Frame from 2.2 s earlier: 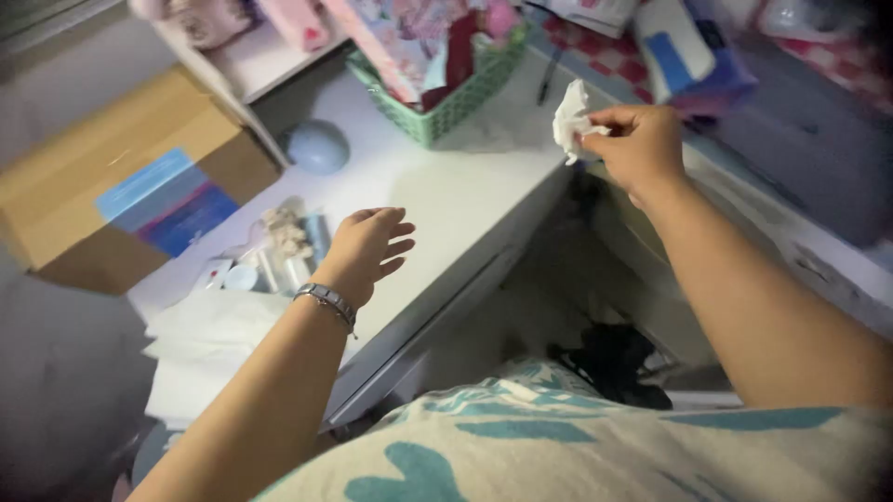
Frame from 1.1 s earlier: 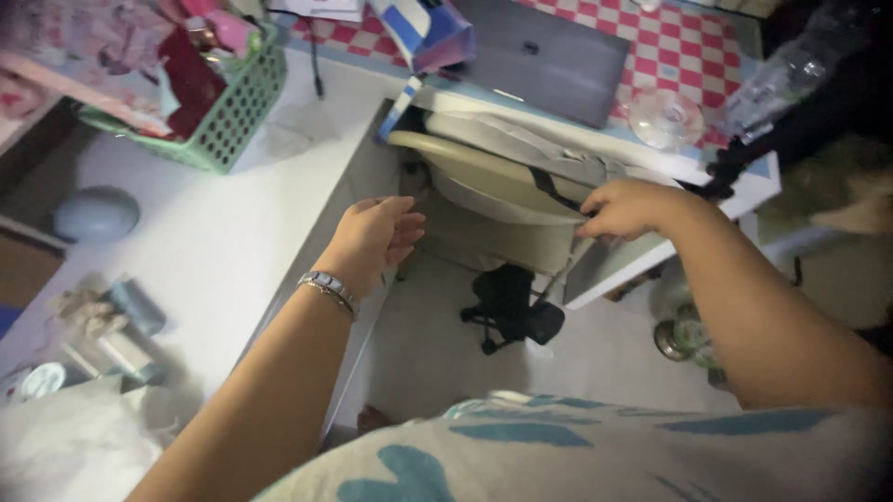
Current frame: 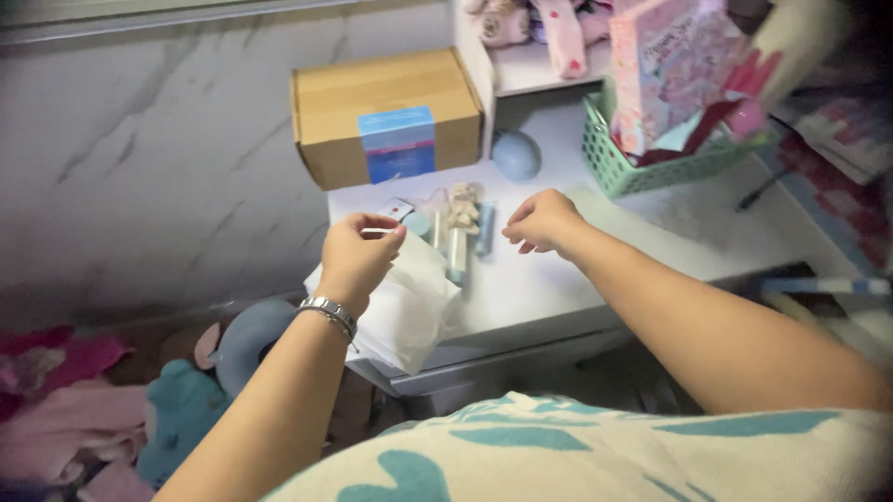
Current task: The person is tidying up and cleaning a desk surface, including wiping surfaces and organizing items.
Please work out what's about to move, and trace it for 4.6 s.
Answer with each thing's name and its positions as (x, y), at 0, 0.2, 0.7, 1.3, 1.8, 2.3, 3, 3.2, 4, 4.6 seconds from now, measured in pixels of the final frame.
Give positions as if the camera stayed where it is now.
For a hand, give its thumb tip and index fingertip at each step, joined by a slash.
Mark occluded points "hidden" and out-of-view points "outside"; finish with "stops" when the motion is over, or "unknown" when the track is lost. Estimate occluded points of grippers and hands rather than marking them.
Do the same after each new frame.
blue cosmetic tube: (486, 229) (486, 229) (486, 225) (517, 42) (525, 28) stops
white tube with pale blue cap: (458, 255) (458, 255) (458, 255) (458, 255) (458, 255) (454, 272) (531, 47) (541, 25) stops
white tissue pack: (402, 307) (402, 307) (402, 307) (402, 307) (402, 307) (402, 307) (389, 285) (376, 281) (363, 307) (323, 283)
left hand: (403, 229)/(396, 228) (399, 206)/(394, 221) (427, 201)/(417, 204) (422, 189)/(412, 191) (414, 202)/(398, 203) (416, 225)/(409, 204) (421, 261)/(336, 217) (407, 262)/(284, 252) (375, 308)/(363, 310) (342, 285)/(338, 277)
right hand: (507, 234)/(511, 229) (477, 238)/(499, 211) (509, 246)/(519, 232) (508, 72)/(524, 50) (521, 83)/(528, 75) (482, 260)/(462, 246) (519, 71)/(541, 56) (525, 70)/(551, 47) (416, 240)/(411, 235) (421, 314)/(422, 273)

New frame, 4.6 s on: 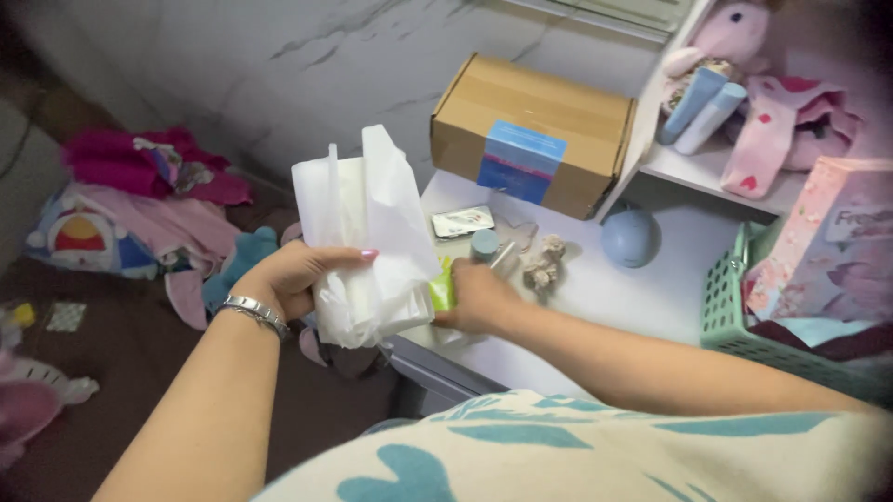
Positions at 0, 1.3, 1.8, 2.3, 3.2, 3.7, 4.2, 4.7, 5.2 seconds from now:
white tissue pack: (366, 244) (703, 235) (689, 241) (687, 241) (702, 237) (712, 237) (709, 242) (678, 227) (451, 204)
lime green tube with white cap: (442, 286) outside outside outside outside outside outside outside outside
left hand: (369, 256)/(377, 247) (711, 254)/(703, 239) (703, 257)/(692, 241) (699, 255)/(688, 237) (714, 251)/(703, 235) (723, 254)/(712, 238) (720, 257)/(712, 239) (688, 242)/(683, 226) (459, 216)/(459, 206)
right hand: (434, 320)/(460, 283) outside outside outside outside outside outside outside (660, 149)/(660, 141)

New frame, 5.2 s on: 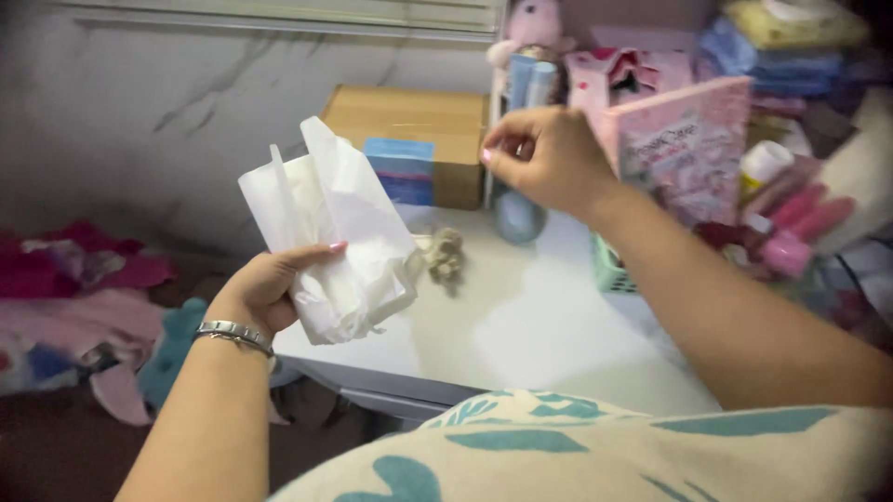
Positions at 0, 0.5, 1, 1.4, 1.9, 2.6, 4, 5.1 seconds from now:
clear bottle with blue cap: hidden (331, 275) (331, 275) (331, 275) (331, 275) (331, 275) (331, 275) (417, 233)
white tissue pack: (332, 237) (246, 258) (245, 241) (258, 225) (271, 222) (262, 218) (222, 235) (266, 246)
small beige plush figure: (444, 258) (443, 270) (436, 252) (485, 48) outside outside outside hidden
left hand: (338, 246)/(346, 238) (250, 265)/(262, 258) (250, 248)/(267, 242) (259, 231)/(277, 226) (269, 227)/(285, 223) (258, 222)/(274, 220) (222, 240)/(242, 239) (267, 255)/(285, 248)
right hand: (493, 154)/(493, 147) (460, 275)/(437, 259) (454, 273)/(440, 245) (505, 62)/(510, 54) outside outside (499, 49)/(501, 12) (447, 244)/(455, 232)

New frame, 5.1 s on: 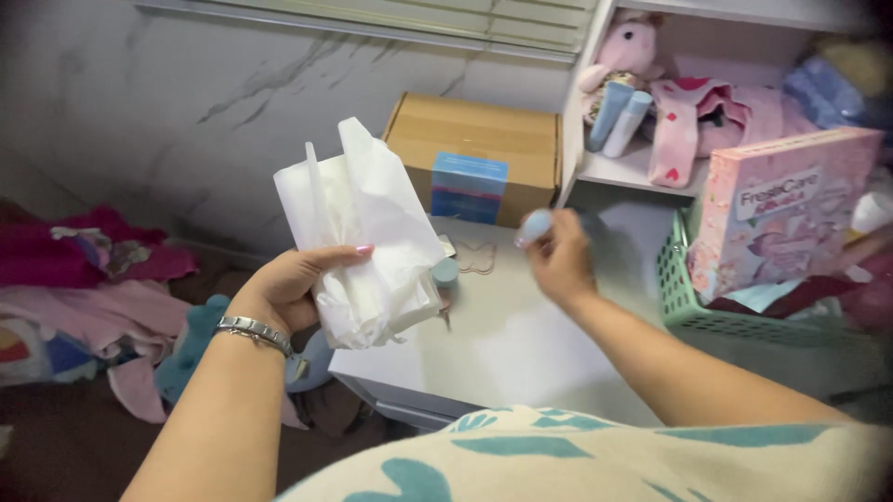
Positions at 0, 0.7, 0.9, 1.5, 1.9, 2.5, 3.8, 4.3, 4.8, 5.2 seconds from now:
clear bottle with blue cap: (534, 230) (620, 123) stops
small blue jar: (445, 273) (445, 273) (446, 265) (595, 183) (615, 167) (653, 146) stops
white tissue pack: (360, 240) (319, 254) (317, 264) (334, 263) (361, 258) (333, 280) (382, 298) (600, 373) outside outside
pink butterfly hair clip: (474, 258) (474, 258) (474, 258) (474, 258) (474, 258) (474, 258) (496, 347) outside (623, 468) (591, 455)
round pink hair clip: (445, 305) (445, 305) (445, 305) (445, 305) (435, 310) (418, 317) hidden hidden hidden hidden
left hand: (366, 249)/(373, 241) (326, 263)/(329, 257) (320, 274)/(324, 264) (339, 271)/(341, 268) (365, 268)/(369, 259) (335, 290)/(341, 282) (380, 311)/(393, 304) (602, 396)/(606, 366) outside outside
right hand: (526, 238)/(535, 226) (557, 169)/(578, 159) (465, 277)/(457, 244) (578, 194)/(609, 173) (607, 183)/(648, 156) (434, 339)/(444, 296) (543, 311)/(566, 300) outside outside outside

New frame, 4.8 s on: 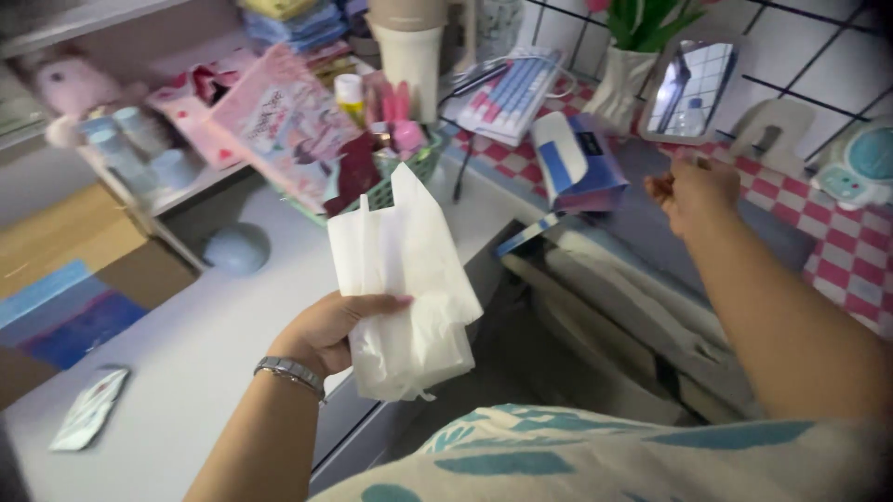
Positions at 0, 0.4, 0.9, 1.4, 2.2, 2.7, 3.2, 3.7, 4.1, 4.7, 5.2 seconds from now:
white tissue pack: (405, 290) (488, 236) (519, 215) (527, 220) (419, 348) (269, 474) (224, 467) (203, 432) (210, 416) (195, 459) (216, 483)
pink butterfly hair clip: (411, 375) (425, 399) (425, 399) (425, 399) (425, 399) (425, 399) (425, 399) (425, 399) (453, 380) (402, 382) (429, 293)
left hand: (402, 302)/(410, 289) (492, 242)/(490, 237) (526, 218)/(519, 216) (535, 223)/(524, 219) (431, 358)/(422, 342) (280, 484)/(287, 458) (223, 472)/(237, 463) (202, 443)/(205, 443) (206, 425)/(217, 424) (191, 462)/(208, 458) (216, 490)/(229, 468)
right hand: (672, 154)/(674, 161) (686, 165)/(690, 173) (808, 213)/(837, 214) (829, 206)/(836, 211) (655, 162)/(685, 126) (440, 337)/(441, 309) (387, 381)/(390, 357) (377, 391)/(390, 372) (363, 395)/(381, 369) (338, 391)/(348, 393) (387, 329)/(393, 307)

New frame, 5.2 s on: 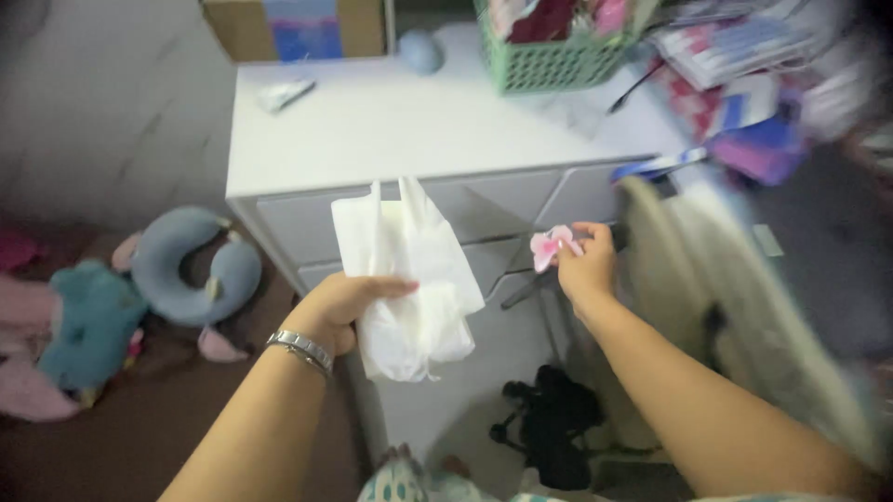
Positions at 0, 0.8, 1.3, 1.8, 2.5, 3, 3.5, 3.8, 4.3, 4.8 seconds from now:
white tissue pack: (405, 282) (839, 224) (876, 151) (864, 129) (769, 143) (606, 70) outside outside outside outside
pink butterfly hair clip: (554, 247) outside (890, 288) outside hidden hidden hidden hidden hidden hidden
left hand: (411, 285)/(411, 278) (865, 235)/(828, 219) outside/(866, 155) (884, 132)/(861, 131) (793, 149)/(761, 145) (627, 73)/(605, 74) outside outside outside outside
right hand: (561, 244)/(575, 227) outside outside outside outside outside outside outside outside outside

